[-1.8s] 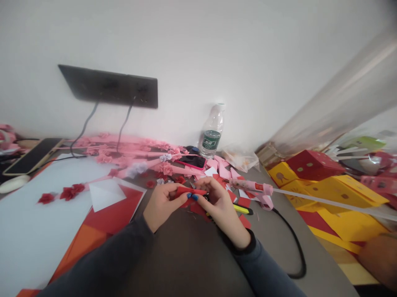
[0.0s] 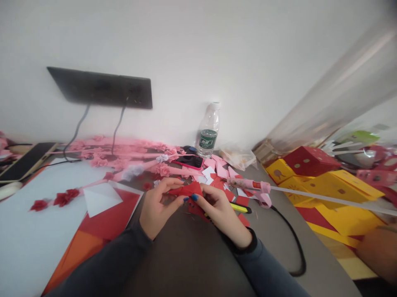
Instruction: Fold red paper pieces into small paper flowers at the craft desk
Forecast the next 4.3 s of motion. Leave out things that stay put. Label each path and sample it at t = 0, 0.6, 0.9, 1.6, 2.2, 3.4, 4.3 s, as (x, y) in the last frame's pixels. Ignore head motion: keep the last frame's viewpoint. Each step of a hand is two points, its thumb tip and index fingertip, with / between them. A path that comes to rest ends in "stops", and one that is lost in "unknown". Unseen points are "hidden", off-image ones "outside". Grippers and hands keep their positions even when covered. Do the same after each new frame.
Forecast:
folded red paper piece: (188, 191) (191, 190) (193, 191) (192, 201) (193, 195) (186, 189) (187, 197)
left hand: (183, 194)/(184, 187) (185, 196)/(187, 188) (184, 196)/(188, 188) (186, 193)/(183, 187) (185, 187)/(184, 185) (188, 193)/(185, 188) (193, 193)/(193, 203)
right hand: (191, 194)/(192, 202) (194, 191)/(199, 200) (194, 191)/(202, 202) (188, 199)/(192, 203) (195, 189)/(200, 197) (191, 191)/(194, 197) (196, 192)/(193, 196)

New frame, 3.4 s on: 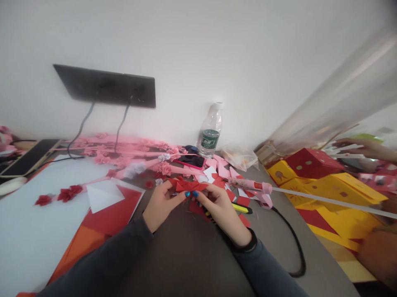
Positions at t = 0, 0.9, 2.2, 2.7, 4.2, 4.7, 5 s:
folded red paper piece: (188, 187) (189, 195) (187, 195) (188, 193) (191, 192) (185, 190) (188, 194)
left hand: (190, 192)/(187, 187) (195, 192)/(194, 201) (192, 192)/(189, 203) (196, 197)/(191, 199) (187, 184)/(187, 182) (189, 190)/(187, 183) (191, 200)/(194, 190)
right hand: (193, 190)/(196, 195) (197, 191)/(194, 195) (194, 196)/(193, 200) (197, 190)/(199, 193) (203, 192)/(192, 195) (198, 199)/(192, 200) (195, 190)/(200, 195)

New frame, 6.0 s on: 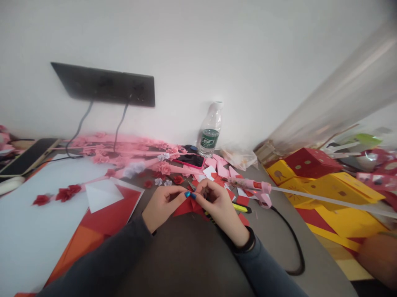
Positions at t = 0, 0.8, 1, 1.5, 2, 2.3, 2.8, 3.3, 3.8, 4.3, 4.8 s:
folded red paper piece: (188, 205) (189, 206) (189, 206) (188, 202) (186, 202) (186, 203) (184, 204) (185, 200) (186, 201) (188, 195) (190, 190)
left hand: (188, 193)/(195, 197) (187, 193)/(195, 197) (187, 194)/(195, 197) (184, 188)/(189, 194) (184, 186)/(186, 197) (185, 188)/(188, 198) (189, 193)/(190, 194) (189, 191)/(188, 193) (185, 188)/(191, 191) (186, 188)/(187, 177) (184, 190)/(186, 179)
right hand: (193, 192)/(197, 196) (193, 193)/(199, 197) (193, 192)/(199, 198) (195, 188)/(198, 196) (190, 194)/(198, 201) (193, 194)/(202, 205) (192, 196)/(199, 205) (188, 200)/(197, 204) (194, 192)/(202, 203) (195, 189)/(197, 194) (195, 185)/(196, 190)

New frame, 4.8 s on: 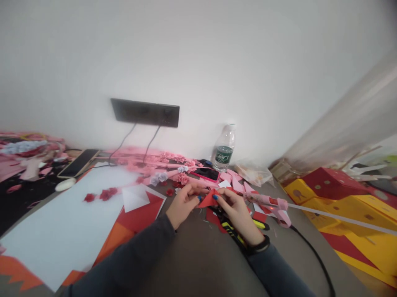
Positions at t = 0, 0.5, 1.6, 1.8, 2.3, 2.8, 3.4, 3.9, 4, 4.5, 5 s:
left hand: (203, 199)/(205, 189) (203, 205)/(210, 195) (202, 196)/(202, 197) (205, 198)/(204, 198) (199, 195)/(209, 194) (203, 197)/(203, 198) (202, 194)/(199, 193) (202, 193)/(198, 192) (201, 194)/(200, 190) (201, 198)/(204, 194) (129, 192)/(153, 183)
right hand: (213, 195)/(214, 200) (208, 192)/(207, 193) (206, 198)/(208, 202) (207, 196)/(209, 200) (212, 191)/(211, 195) (208, 197)/(208, 201) (206, 196)/(208, 200) (205, 197)/(207, 201) (205, 197)/(208, 201) (206, 196)/(208, 198) (208, 195)/(210, 198)

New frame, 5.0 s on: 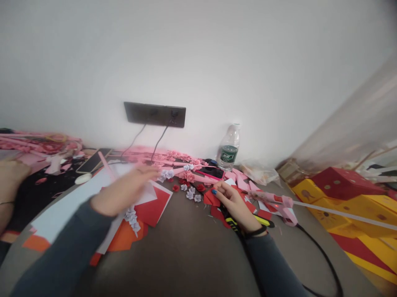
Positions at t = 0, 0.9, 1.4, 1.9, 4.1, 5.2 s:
folded red paper piece: (211, 197) (213, 196) (209, 203) (209, 207) (209, 204) (236, 195)
pink paper stem with white flowers: (117, 186) (151, 174) (192, 176) (204, 176) hidden (209, 182)
left hand: (140, 184)/(161, 177) (125, 188)/(124, 186) (165, 202)/(174, 189) (167, 196)/(177, 184) unknown
right hand: (213, 189)/(214, 193) (214, 189)/(215, 191) (207, 194)/(205, 194) (204, 200)/(205, 198) (206, 196)/(206, 198) (234, 179)/(236, 187)

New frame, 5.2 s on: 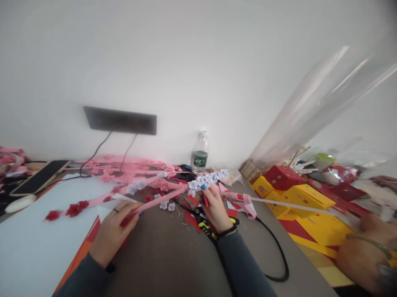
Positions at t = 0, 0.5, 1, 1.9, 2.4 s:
left hand: (138, 212)/(141, 206) (133, 208)/(136, 203) (131, 206)/(135, 203) (135, 211)/(139, 207) (136, 211)/(138, 206)
right hand: (203, 185)/(206, 192) (200, 186)/(199, 184) (200, 186)/(203, 191) (200, 186)/(203, 191) (201, 186)/(206, 195)

